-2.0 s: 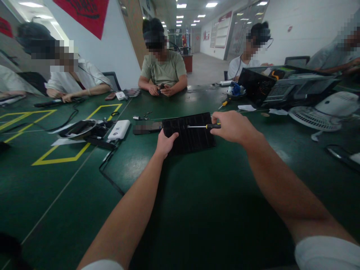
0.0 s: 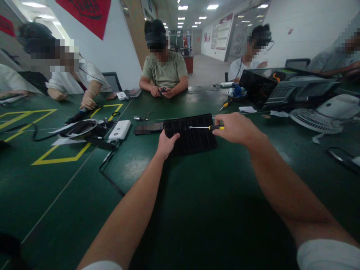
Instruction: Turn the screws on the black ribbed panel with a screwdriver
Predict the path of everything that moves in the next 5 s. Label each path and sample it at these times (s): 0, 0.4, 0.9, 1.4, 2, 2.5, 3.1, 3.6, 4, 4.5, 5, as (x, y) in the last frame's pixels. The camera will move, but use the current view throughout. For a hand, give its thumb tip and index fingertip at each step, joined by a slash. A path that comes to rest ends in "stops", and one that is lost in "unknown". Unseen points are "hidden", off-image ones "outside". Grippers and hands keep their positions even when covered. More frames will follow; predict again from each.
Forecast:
yellow and black screwdriver: (209, 127) (209, 127) (209, 128) (210, 127) (210, 128) (210, 127) (210, 127) (209, 128) (210, 127) (211, 123) (213, 121)
right hand: (215, 131)/(217, 129) (215, 130)/(216, 128) (214, 129)/(216, 128) (213, 127)/(217, 129) (215, 131)/(217, 128) (214, 130)/(217, 128) (213, 129)/(217, 128) (213, 128)/(216, 126) (213, 127)/(216, 129) (214, 122)/(217, 122) (217, 121)/(218, 119)

